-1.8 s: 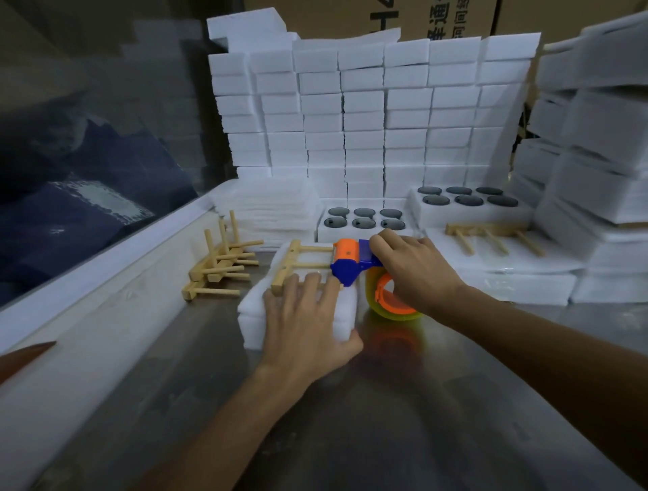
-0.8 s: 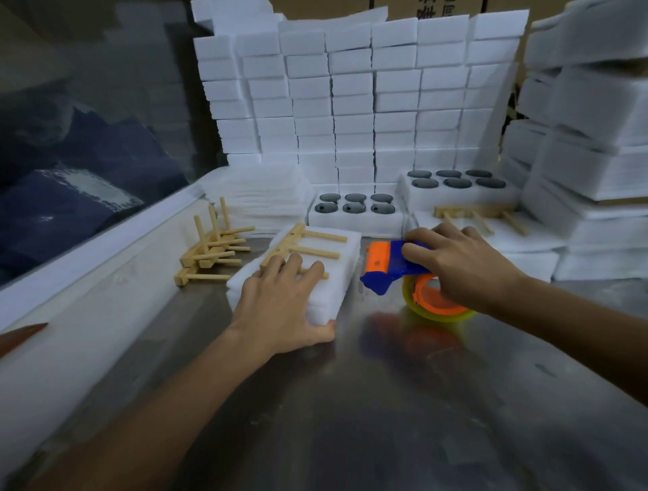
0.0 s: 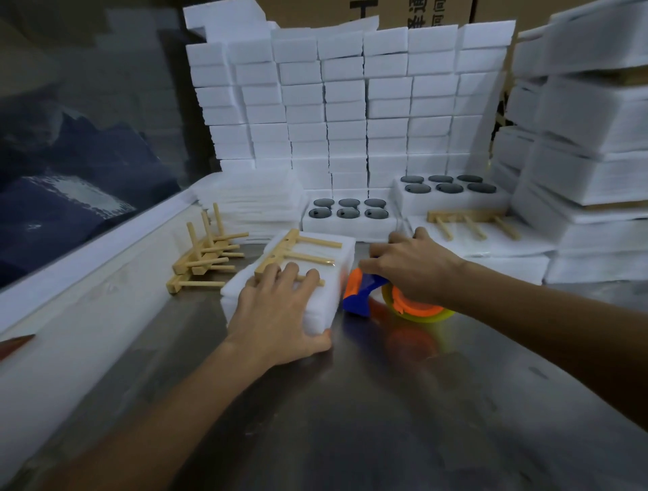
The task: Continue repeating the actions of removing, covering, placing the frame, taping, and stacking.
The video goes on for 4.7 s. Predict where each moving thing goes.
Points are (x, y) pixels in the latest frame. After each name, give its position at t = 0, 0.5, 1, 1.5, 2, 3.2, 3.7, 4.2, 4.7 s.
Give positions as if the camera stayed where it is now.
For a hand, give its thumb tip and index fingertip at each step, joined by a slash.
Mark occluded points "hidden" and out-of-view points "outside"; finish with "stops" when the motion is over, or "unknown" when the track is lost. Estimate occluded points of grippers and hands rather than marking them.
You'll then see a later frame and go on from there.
blue and orange tape dispenser: (397, 290) (393, 287) (392, 284) (431, 282) (494, 317) (521, 309) stops
white foam package with wooden rack: (292, 281) (289, 283) (289, 282) (290, 281) (291, 285) (291, 286) (292, 285) (315, 282) (370, 267)
left hand: (332, 333)/(315, 274) (333, 335)/(315, 276) (335, 335)/(317, 274) (334, 334)/(315, 274) (336, 336)/(312, 277) (253, 255)/(249, 259) (278, 258)/(268, 267) (287, 247)/(299, 257) (313, 234)/(329, 256)
right hand: (392, 267)/(364, 265) (392, 265)/(370, 267) (388, 264)/(363, 269) (441, 264)/(404, 257) (508, 295)/(479, 291) (535, 300)/(507, 262) (355, 264)/(366, 255) (354, 252)/(349, 250) (426, 225)/(395, 234)

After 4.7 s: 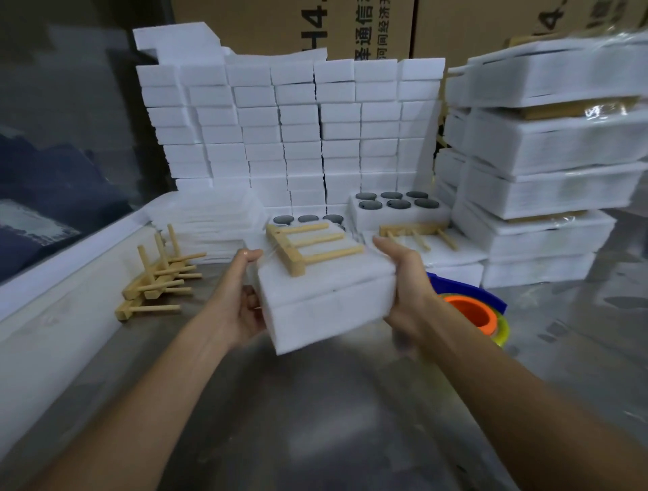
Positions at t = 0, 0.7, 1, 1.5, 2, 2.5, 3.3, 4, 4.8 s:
white foam package with wooden rack: (322, 283) (386, 223) (414, 221) (421, 225) stops
foam tray with six glass cups: (308, 221) (308, 221) (308, 221) (308, 221) (308, 221) (308, 221) (308, 236) (296, 275) (302, 316)
left hand: (267, 254)/(285, 274) (327, 210)/(331, 238) (372, 217)/(374, 233) (380, 219)/(377, 233) (377, 229)/(368, 251) (331, 278)/(318, 266) (322, 250)/(317, 234) (309, 292)/(312, 266) (255, 297)/(251, 276)
right hand: (371, 242)/(344, 251) (441, 194)/(427, 212) (465, 214)/(472, 221) (479, 237)/(477, 235) (455, 246)/(472, 239) (349, 283)/(345, 278) (340, 272)/(334, 281) (362, 286)/(356, 297) (362, 295)/(356, 300)

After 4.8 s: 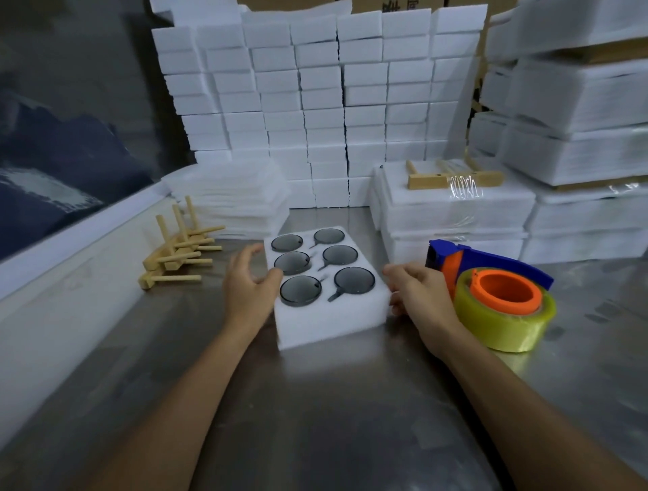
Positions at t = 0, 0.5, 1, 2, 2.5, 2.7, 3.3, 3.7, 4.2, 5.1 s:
foam tray with six glass cups: (324, 285) (330, 296) (330, 298) (332, 337) stops
thin white foam sheet: hidden hidden hidden (245, 173) (300, 223) (322, 248) (327, 267) (330, 275) stops
wooden peg rack: (164, 274) (164, 274) (164, 274) (164, 274) (164, 274) (164, 274) (164, 274) (164, 274) (164, 274) (186, 245)
left hand: (275, 267)/(271, 246) (279, 280)/(285, 261) (269, 254)/(268, 250) (240, 177)/(244, 178) (276, 259)/(296, 242) (277, 275)/(300, 261) (295, 277)/(281, 241) (296, 281)/(292, 250) (293, 279)/(292, 264) (198, 246)/(195, 250)
right hand: (388, 267)/(381, 273) (369, 258)/(369, 254) (363, 248)/(351, 256) (367, 251)/(365, 246) (368, 246)/(365, 242) (371, 236)/(371, 226) (362, 260)/(350, 239) (364, 268)/(357, 252) (359, 269)/(363, 261) (359, 267)/(361, 257)

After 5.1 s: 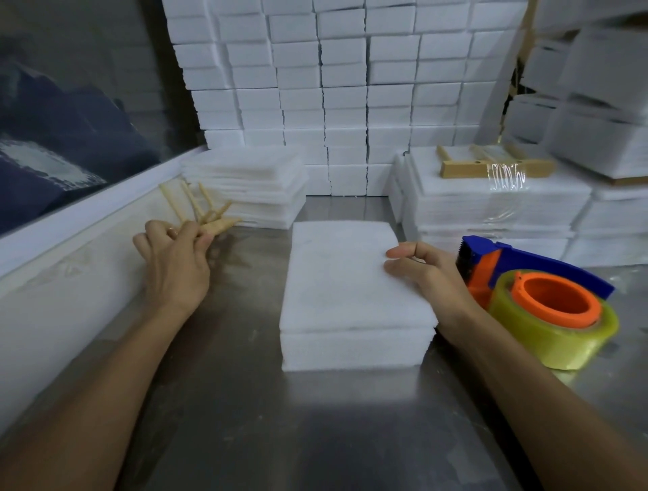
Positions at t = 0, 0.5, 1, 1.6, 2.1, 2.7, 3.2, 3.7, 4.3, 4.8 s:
blue and orange tape dispenser: (539, 302) (539, 302) (539, 302) (539, 302) (539, 302) (539, 302) (532, 297) (464, 191) (415, 192) (455, 212)
wooden peg rack: (192, 231) (256, 222) (334, 254) (342, 255) (340, 258) (343, 259) (346, 257) stops
left hand: (205, 232)/(202, 237) (196, 204)/(214, 204) (335, 206)/(320, 210) (330, 232)/(322, 216) (332, 253)/(330, 220) (334, 260)/(334, 227) (342, 265)/(324, 213) (367, 157)/(395, 192) (330, 206)/(347, 216) (249, 217)/(241, 232)
right hand: (384, 263)/(386, 252) (384, 263)/(387, 254) (394, 247)/(385, 255) (374, 260)/(372, 236) (373, 261)/(369, 240) (524, 254)/(487, 226) (542, 280)/(537, 275) (482, 170)/(467, 143) (449, 173)/(426, 141) (496, 190)/(483, 168)

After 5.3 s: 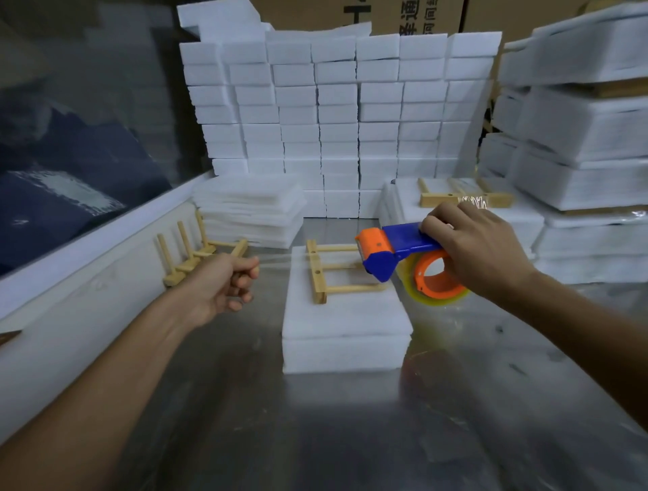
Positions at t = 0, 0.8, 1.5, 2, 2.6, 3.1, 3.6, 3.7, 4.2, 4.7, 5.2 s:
blue and orange tape dispenser: (417, 259) (407, 269) (408, 271) (486, 280) (459, 295) (445, 293) (436, 288) (438, 289) (522, 295) (505, 310) (510, 311)
left hand: (258, 263)/(251, 275) (287, 303)/(268, 317) (385, 370)/(381, 289) (376, 369)/(372, 310) (378, 368)/(371, 307) (379, 371)/(376, 308) (384, 367)/(381, 303) (381, 370)/(377, 307) (380, 369)/(375, 308) (381, 369)/(376, 306) (396, 358)/(389, 296)
right hand: (449, 253)/(432, 229) (435, 263)/(418, 242) (426, 267)/(412, 239) (512, 271)/(476, 233) (469, 268)/(440, 262) (438, 267)/(410, 259) (444, 257)/(429, 264) (445, 260)/(426, 264) (527, 275)/(490, 255) (510, 294)/(493, 283) (471, 252)/(461, 238)

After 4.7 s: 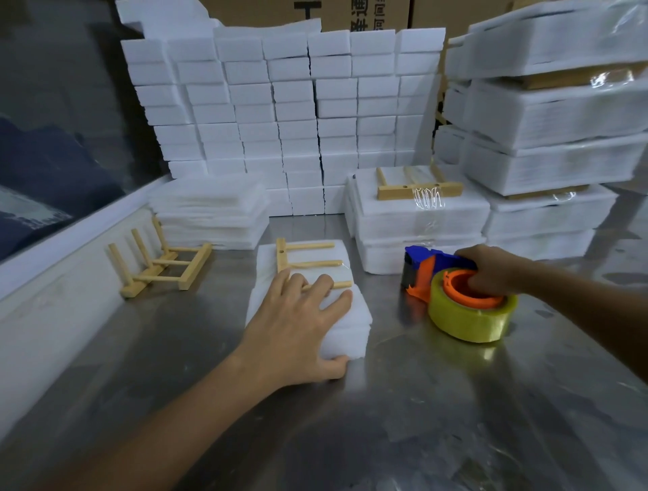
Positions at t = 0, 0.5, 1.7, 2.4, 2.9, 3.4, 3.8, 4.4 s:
foam tray with six glass cups: (314, 335) (316, 333) (309, 321) (315, 336) (317, 297) (352, 259) (322, 175) (431, 171)
thin white foam sheet: (308, 284) (308, 283) (308, 286) (313, 313) (321, 278) (353, 244) (310, 144) (431, 146)
wooden peg rack: (302, 265) (302, 261) (303, 260) (307, 280) (335, 249) (360, 221) (308, 121) (432, 133)
left hand: (345, 359)/(338, 299) (356, 348)/(349, 288) (256, 250)/(270, 239) (246, 251)/(274, 285) (248, 243)/(284, 259) (330, 279)/(324, 262) (263, 166)/(282, 165) (377, 135)/(371, 161)
right hand: (464, 277)/(449, 268) (425, 240)/(416, 227) (358, 241)/(342, 251) (355, 264)/(337, 278) (387, 261)/(380, 257) (422, 237)/(391, 232) (367, 261)/(346, 276) (369, 262)/(351, 272)

